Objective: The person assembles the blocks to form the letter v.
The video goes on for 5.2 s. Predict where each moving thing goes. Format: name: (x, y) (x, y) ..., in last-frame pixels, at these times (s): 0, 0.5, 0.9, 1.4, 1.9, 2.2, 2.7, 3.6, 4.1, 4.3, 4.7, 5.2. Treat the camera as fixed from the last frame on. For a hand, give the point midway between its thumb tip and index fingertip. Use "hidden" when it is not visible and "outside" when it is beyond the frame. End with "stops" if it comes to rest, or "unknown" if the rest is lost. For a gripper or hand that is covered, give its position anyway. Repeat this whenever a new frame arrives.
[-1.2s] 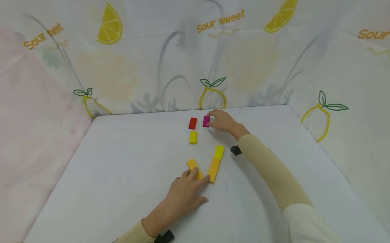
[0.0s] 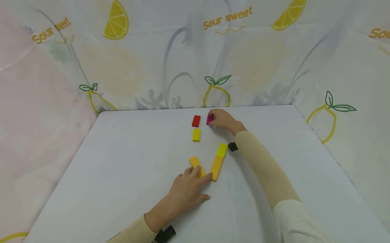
magenta block: (210, 119) (210, 119) (213, 120) (216, 122) (222, 124) (223, 127) (224, 131) (226, 137) stops
right hand: (206, 121) (207, 121) (209, 122) (212, 124) (218, 125) (219, 128) (220, 133) (222, 138) stops

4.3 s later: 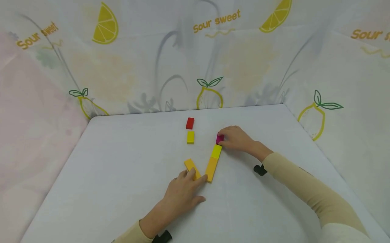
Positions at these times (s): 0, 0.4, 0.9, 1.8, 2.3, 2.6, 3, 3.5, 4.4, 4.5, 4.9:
left hand: (203, 190) (203, 190) (203, 189) (204, 190) (203, 190) (204, 190) (203, 190) (202, 188) (195, 176) (193, 174) (187, 160)

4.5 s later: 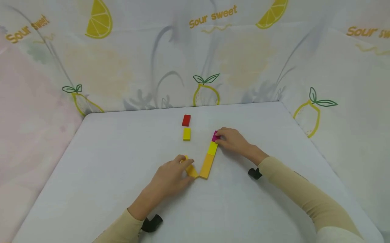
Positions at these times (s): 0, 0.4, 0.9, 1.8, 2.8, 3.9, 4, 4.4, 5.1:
small yellow block: (187, 134) (187, 134) (187, 134) (187, 134) (187, 134) (186, 134) (186, 134) (184, 135) (179, 138)
left hand: (189, 171) (183, 157) (182, 149) (181, 135) (183, 136) (182, 136) (181, 137) (179, 138) (174, 141)

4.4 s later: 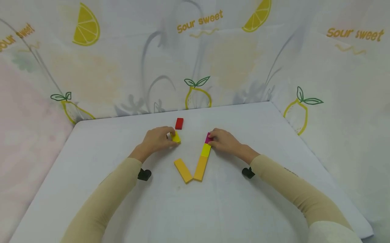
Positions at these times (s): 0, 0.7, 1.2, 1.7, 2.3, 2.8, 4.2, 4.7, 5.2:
small yellow block: (176, 138) (171, 141) (170, 145) (171, 148) (172, 151) (173, 152) stops
left hand: (172, 141) (167, 145) (166, 148) (167, 152) (168, 155) (170, 155) stops

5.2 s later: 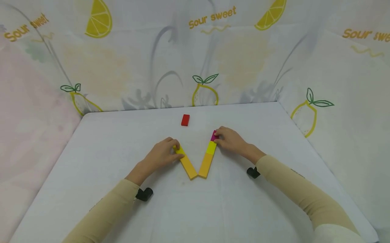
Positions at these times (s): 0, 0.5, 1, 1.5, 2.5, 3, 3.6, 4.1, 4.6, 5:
left hand: (177, 154) (176, 154) (174, 143) (174, 134) (178, 124) (183, 121) (183, 121) (183, 121) (182, 122) (179, 124)

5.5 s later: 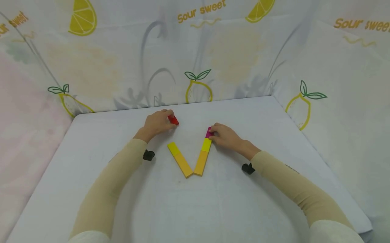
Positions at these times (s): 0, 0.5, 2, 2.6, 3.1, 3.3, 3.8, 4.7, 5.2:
red block: (174, 120) (175, 121) (168, 129) (169, 133) (168, 134) (168, 135) stops
left hand: (170, 122) (172, 124) (165, 133) (165, 136) (164, 138) stops

